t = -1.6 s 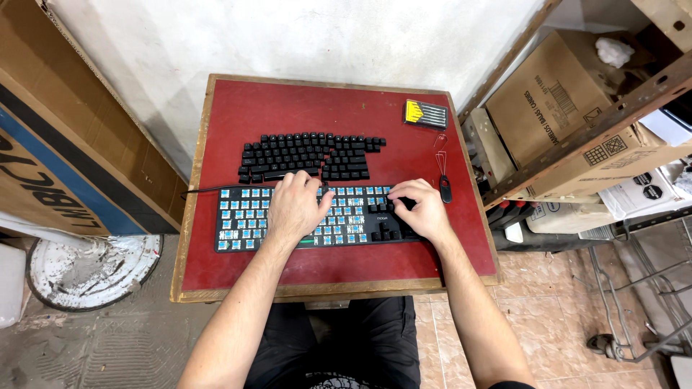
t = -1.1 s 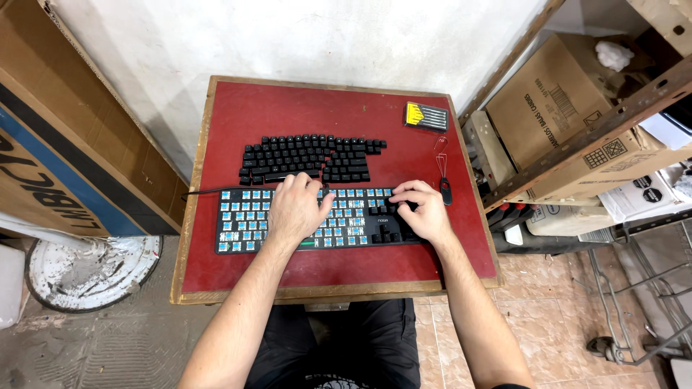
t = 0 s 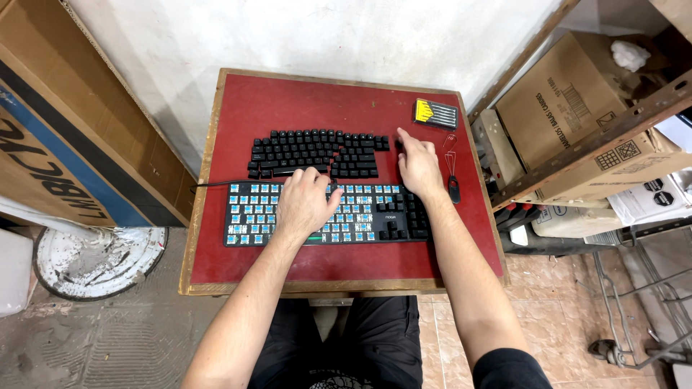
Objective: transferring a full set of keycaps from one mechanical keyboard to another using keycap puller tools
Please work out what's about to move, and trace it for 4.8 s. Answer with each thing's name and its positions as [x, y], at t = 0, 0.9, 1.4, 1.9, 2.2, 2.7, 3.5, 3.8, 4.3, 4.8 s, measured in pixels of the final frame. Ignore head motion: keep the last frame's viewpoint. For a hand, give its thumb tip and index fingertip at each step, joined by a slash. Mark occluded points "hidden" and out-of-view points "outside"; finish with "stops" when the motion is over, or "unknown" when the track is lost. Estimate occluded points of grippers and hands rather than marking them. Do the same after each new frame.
black keycap: [398, 144] [402, 175] [396, 186] stops
black keycap: [385, 138] [385, 138] [385, 138] [385, 138] [385, 138] [385, 138] [399, 165] [388, 183] stops
right hand: [403, 159]/[398, 132] [403, 177]/[403, 168] [401, 187]/[395, 183] [408, 189]/[395, 183] [407, 187]/[396, 178] [393, 161]/[393, 139] [402, 168]/[404, 162] [393, 187]/[391, 180] [393, 190]/[388, 185] [404, 168]/[400, 156]

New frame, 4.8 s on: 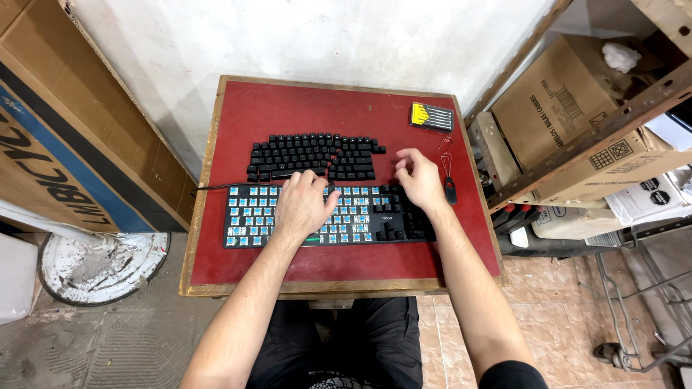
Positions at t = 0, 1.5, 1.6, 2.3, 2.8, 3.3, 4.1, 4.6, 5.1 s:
black keycap: [382, 149] [387, 198] stops
black keycap: [375, 149] [375, 149] [375, 149] [375, 149] [375, 149] [378, 154] [385, 180] [376, 199] [375, 198]
right hand: [401, 170]/[397, 158] [391, 198]/[391, 194] [390, 202]/[389, 198] [395, 203]/[389, 201] [399, 166]/[393, 158] [388, 164]/[382, 152] [387, 182]/[390, 176] [380, 203]/[379, 199] [384, 202]/[381, 198]

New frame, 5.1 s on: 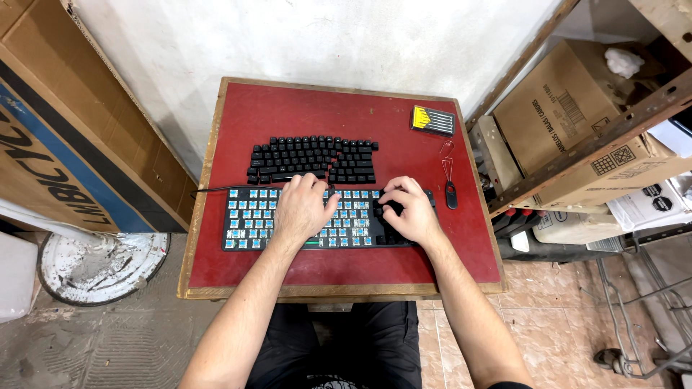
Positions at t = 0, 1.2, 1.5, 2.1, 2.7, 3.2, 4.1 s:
black keycap: [375, 145] [379, 150] [388, 162] [375, 190] [374, 193] [374, 194] hidden
right hand: [386, 206]/[383, 203] [386, 163]/[381, 147] [390, 166]/[391, 159] [380, 193]/[377, 188] [384, 194]/[376, 193] [386, 196]/[375, 189] [383, 197]/[371, 194]

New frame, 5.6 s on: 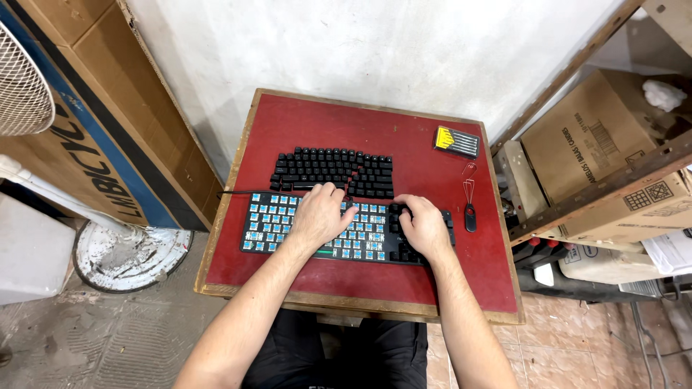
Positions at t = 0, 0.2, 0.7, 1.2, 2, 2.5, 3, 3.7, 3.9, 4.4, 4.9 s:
black keycap: [275, 186] [275, 186] [275, 185] [275, 184] [250, 212] [247, 253] [247, 253] [249, 252] [249, 252] [249, 252] hidden
black keycap: [287, 186] [287, 186] [287, 186] [287, 186] [287, 186] [287, 186] [287, 186] [287, 186] [287, 185] [281, 190] [261, 236]
left hand: [353, 209]/[341, 198] [351, 212]/[334, 202] [321, 214]/[302, 206] [270, 183]/[271, 186] [247, 220]/[246, 214] [242, 259]/[242, 255] [238, 258]/[244, 255] [265, 197]/[267, 197] [277, 187]/[280, 188] [282, 193]/[275, 193] [260, 239]/[263, 233]
right hand: [407, 210]/[395, 201] [405, 212]/[395, 203] [407, 219]/[407, 209] stops

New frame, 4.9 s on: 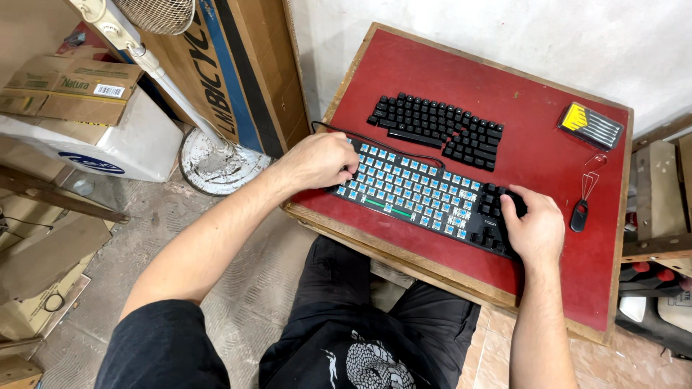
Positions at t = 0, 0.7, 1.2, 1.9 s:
black keycap: [350, 173] [341, 191] [362, 197] hidden
left hand: [349, 176]/[353, 171] [341, 196]/[338, 191] [381, 186]/[375, 180] [444, 158]/[445, 151]

